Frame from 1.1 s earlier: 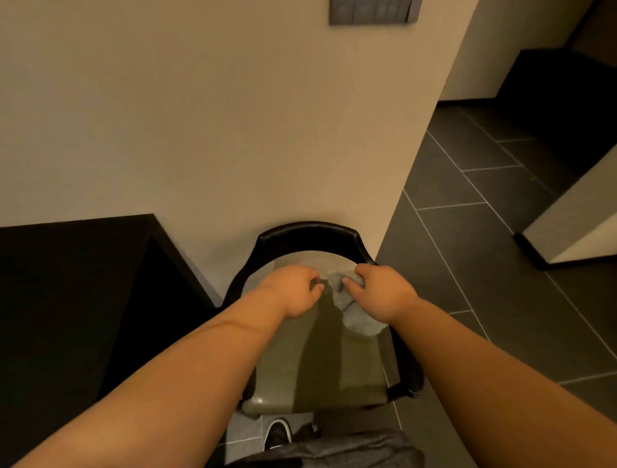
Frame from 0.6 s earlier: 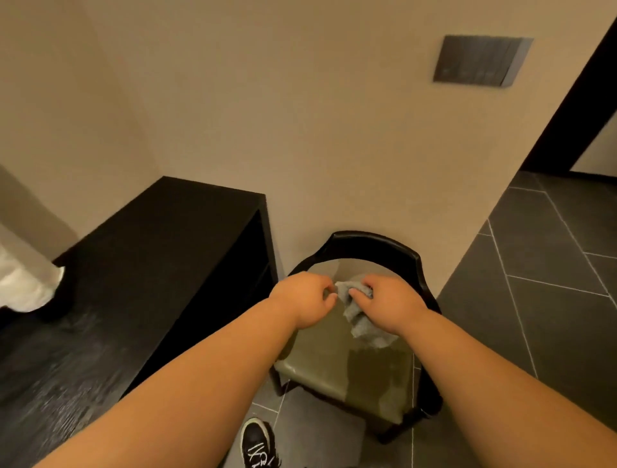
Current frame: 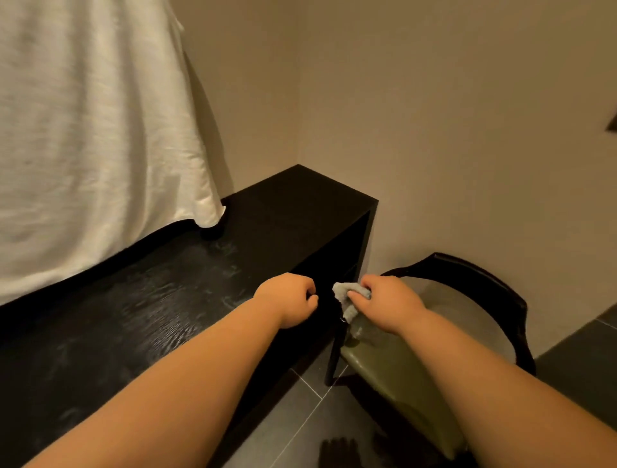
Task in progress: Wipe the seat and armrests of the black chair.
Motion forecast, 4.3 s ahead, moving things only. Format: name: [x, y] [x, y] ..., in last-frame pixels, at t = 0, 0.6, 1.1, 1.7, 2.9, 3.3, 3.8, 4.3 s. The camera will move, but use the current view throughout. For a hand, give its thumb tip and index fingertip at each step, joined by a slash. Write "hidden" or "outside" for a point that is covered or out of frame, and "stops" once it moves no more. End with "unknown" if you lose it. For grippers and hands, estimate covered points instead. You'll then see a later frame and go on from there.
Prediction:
gray cleaning cloth: [349, 299] outside outside outside hidden hidden outside outside
left hand: [315, 295]/[313, 294] outside outside unknown
right hand: [351, 292]/[365, 301] [15, 450]/[50, 445] outside outside unknown

